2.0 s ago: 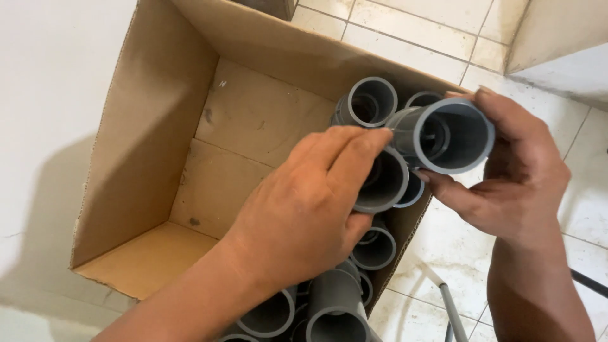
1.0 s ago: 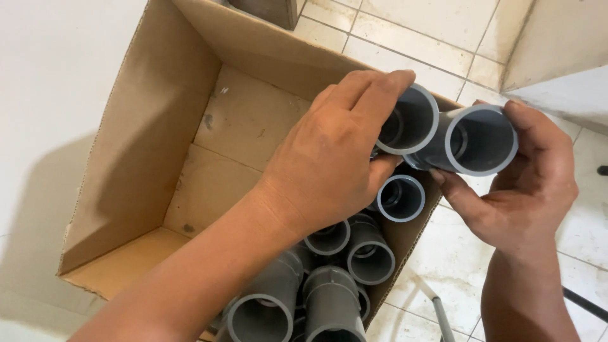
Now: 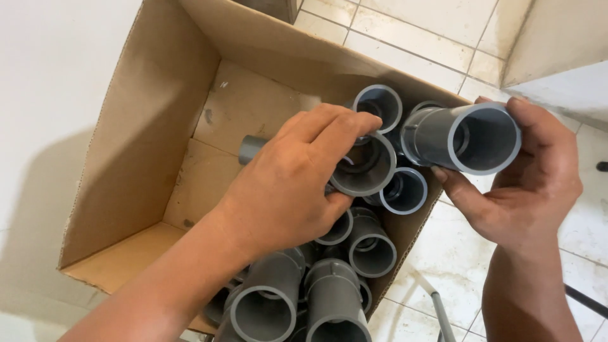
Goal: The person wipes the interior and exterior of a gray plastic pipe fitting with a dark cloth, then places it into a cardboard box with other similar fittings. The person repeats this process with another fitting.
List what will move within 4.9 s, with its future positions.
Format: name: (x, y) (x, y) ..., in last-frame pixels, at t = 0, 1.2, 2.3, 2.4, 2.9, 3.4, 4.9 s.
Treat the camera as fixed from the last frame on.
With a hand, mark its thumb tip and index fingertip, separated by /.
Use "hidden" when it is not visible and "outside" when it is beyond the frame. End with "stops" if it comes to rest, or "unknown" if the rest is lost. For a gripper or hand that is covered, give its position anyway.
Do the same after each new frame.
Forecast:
gray plastic pipe fitting: (464, 139) (450, 179) (460, 159) (460, 159) (460, 159) (460, 159) (465, 156)
gray plastic pipe fitting: (361, 163) (354, 164) (346, 165) stops
gray plastic pipe fitting: (255, 150) (255, 150) (272, 102) (273, 105) (272, 131) (365, 145) (406, 130)
left hand: (336, 179)/(374, 124) (339, 204)/(363, 135) (238, 129)/(275, 89) (259, 125)/(277, 88) (267, 148)/(277, 106) (367, 146)/(417, 111) (389, 172)/(390, 98)
right hand: (437, 173)/(519, 107) (429, 205)/(518, 156) (448, 271)/(509, 224) (380, 273)/(401, 253) (336, 202)/(344, 192) unknown

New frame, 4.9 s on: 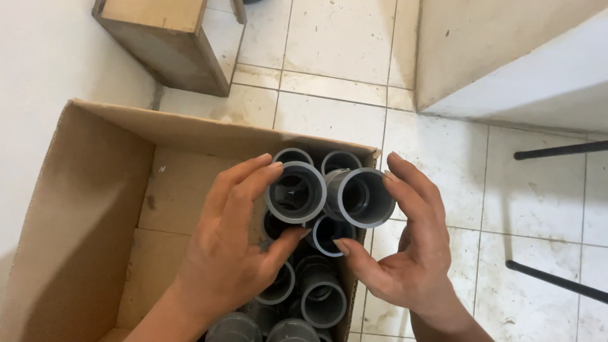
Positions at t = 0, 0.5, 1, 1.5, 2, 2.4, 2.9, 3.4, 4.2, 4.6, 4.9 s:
gray plastic pipe fitting: (295, 192) (296, 190) (296, 189) (292, 179) stops
left hand: (302, 225)/(277, 169) (303, 222)/(302, 191) (292, 216)/(293, 188) (306, 249)/(304, 205) unknown
right hand: (342, 239)/(390, 178) (343, 239)/(385, 180) (345, 227)/(381, 177) (351, 265)/(394, 211) outside unknown

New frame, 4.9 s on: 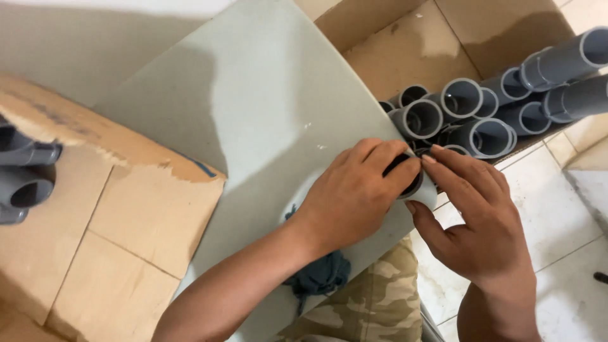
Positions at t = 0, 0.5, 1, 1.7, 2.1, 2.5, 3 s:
gray plastic pipe fitting: (410, 181) (274, 252) (506, 198) (590, 86) (573, 76) (566, 70) (562, 66)
left hand: (388, 186)/(410, 168) (288, 253)/(290, 233) (461, 232)/(499, 181) (545, 118)/(582, 82) (545, 119)/(560, 84) (531, 116)/(547, 74) (525, 116)/(543, 71)
right hand: (415, 200)/(426, 163) (313, 253)/(302, 215) (485, 221)/(512, 202) (556, 118)/(583, 104) (539, 118)/(557, 107) (534, 109)/(550, 96) (533, 103)/(549, 91)

